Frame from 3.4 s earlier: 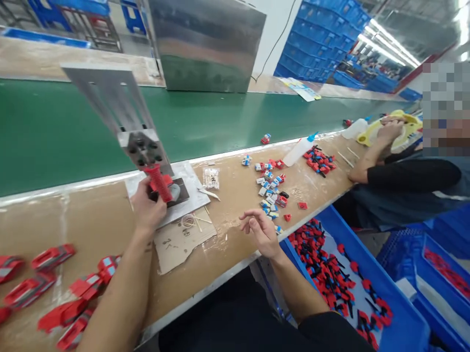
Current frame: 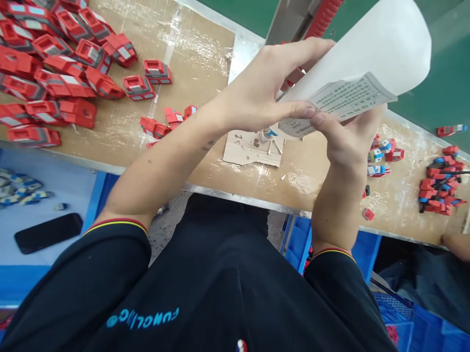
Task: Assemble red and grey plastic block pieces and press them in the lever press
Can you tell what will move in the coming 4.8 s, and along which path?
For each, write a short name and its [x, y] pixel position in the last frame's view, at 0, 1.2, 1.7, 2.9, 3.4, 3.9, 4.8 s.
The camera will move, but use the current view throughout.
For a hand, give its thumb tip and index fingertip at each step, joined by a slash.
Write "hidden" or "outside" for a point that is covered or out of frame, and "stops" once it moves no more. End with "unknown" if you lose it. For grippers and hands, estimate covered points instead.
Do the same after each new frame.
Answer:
white squeeze bottle with blue nozzle: [356, 68] [370, 64] [366, 65] [345, 120] [340, 132] [335, 144] hidden
left hand: [246, 96]/[230, 120] [319, 104]/[341, 59] [306, 108]/[337, 68] [246, 88]/[232, 56] [192, 112]/[191, 89] [189, 117]/[186, 96] unknown
right hand: [307, 112]/[314, 91] [321, 104]/[333, 82] [308, 115]/[333, 71] [342, 126]/[363, 102] [352, 131]/[351, 117] [354, 141]/[343, 129] unknown

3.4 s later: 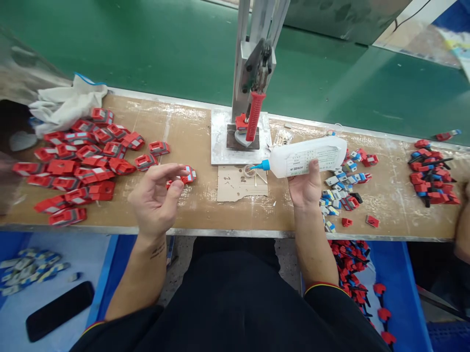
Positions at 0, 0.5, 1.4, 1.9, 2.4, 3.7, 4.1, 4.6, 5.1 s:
white squeeze bottle with blue nozzle: [307, 157] [308, 166] hidden hidden [421, 134] [370, 138] stops
red block shell with grey stripe: [188, 175] [188, 175] [188, 175] [188, 175] [188, 175] [196, 172] [132, 176] [224, 157] [231, 165]
thin wooden cotton swab: hidden hidden hidden hidden hidden [260, 171] [257, 169] [253, 173] [252, 176]

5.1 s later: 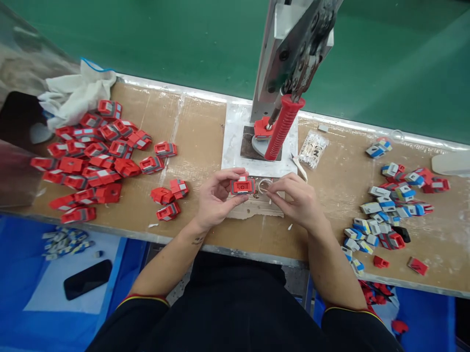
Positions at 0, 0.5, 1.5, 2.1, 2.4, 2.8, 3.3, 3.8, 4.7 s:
red block shell with grey stripe: [243, 186] [253, 198] [251, 197] [250, 195] [250, 195] [247, 195] [236, 191] [243, 193] [245, 197]
thin wooden cotton swab: [267, 192] [278, 198] [279, 193] [267, 202] [262, 202] [280, 193] stops
grey and blue block piece: hidden hidden hidden hidden hidden hidden hidden [347, 197] [266, 200]
left hand: [250, 199]/[239, 180] [260, 210]/[255, 190] [259, 208]/[255, 191] [257, 201]/[255, 190] [257, 202]/[255, 190] [254, 201]/[252, 189] [247, 199]/[239, 181] [251, 203]/[249, 187] [253, 208]/[241, 197]
right hand: [266, 190]/[265, 196] [291, 199]/[301, 204] [284, 193]/[291, 199] [276, 203]/[285, 210] [271, 201]/[281, 208] [282, 194]/[289, 200] [390, 208]/[387, 204] [340, 203]/[337, 186] [263, 204]/[261, 193]

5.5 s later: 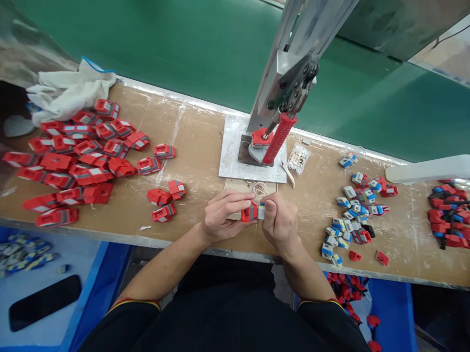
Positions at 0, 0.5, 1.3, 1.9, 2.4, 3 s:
red-handled press lever: [278, 139] [278, 139] [401, 62] hidden hidden hidden
assembled red, grey and blue block: [261, 138] [261, 138] [302, 161] [340, 182] [409, 181] [332, 120]
red block shell with grey stripe: [249, 212] [248, 188] hidden hidden [252, 157] [229, 151]
grey and blue block piece: [260, 211] [255, 199] hidden hidden [223, 166] [226, 159]
left hand: [261, 224]/[256, 205] [259, 217]/[249, 181] unknown
right hand: [266, 201]/[257, 207] [260, 191]/[257, 198] [256, 142]/[260, 138] [343, 180]/[318, 161] [396, 182]/[386, 157] [330, 107]/[334, 105]

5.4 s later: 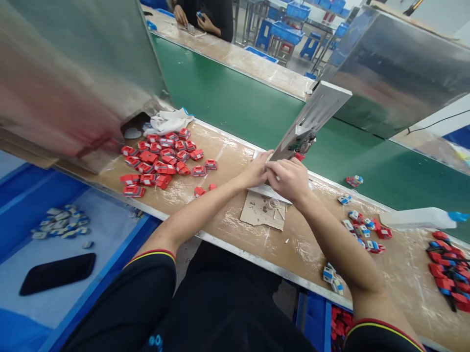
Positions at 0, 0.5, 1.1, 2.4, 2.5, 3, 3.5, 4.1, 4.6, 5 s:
red block shell with grey stripe: [213, 188] [213, 193] [254, 189] [259, 187] [261, 188] [267, 198] [268, 200] [266, 198] stops
thin wooden cotton swab: [280, 212] [280, 212] [277, 207] [284, 201] [288, 200] [281, 203] [275, 201] [278, 201] [274, 203] [279, 202]
right hand: [271, 166]/[267, 173] [302, 196]/[297, 195] [281, 207]/[278, 208] [292, 198]/[296, 202] [297, 196]/[301, 201] [291, 197]/[293, 204] [284, 197]/[287, 203] [285, 199]/[289, 204] [278, 202]/[278, 206] [286, 200]/[290, 205]

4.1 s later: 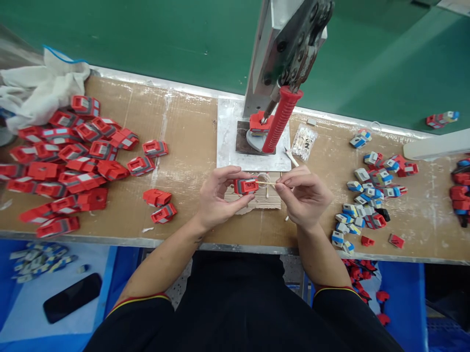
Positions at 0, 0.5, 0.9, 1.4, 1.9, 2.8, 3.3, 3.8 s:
red block shell with grey stripe: [246, 186] [242, 179] [244, 182] [245, 182] [244, 181] [229, 170] [240, 166] [237, 171]
thin wooden cotton swab: [266, 183] [263, 178] [267, 186] [257, 187] [264, 185] [276, 187] hidden hidden
grey and blue block piece: hidden hidden hidden hidden hidden [370, 160] [333, 168] [278, 182]
left hand: [256, 197]/[240, 172] [249, 188]/[240, 170] [251, 190]/[246, 172] [252, 192]/[247, 173] [250, 190]/[245, 172] [242, 181]/[231, 162] [245, 184]/[243, 154] [249, 182]/[246, 163]
right hand: [275, 183]/[282, 189] [267, 178]/[269, 183] [276, 185]/[284, 190] [263, 188]/[272, 194] [271, 184]/[278, 191] [359, 157]/[375, 170] unknown

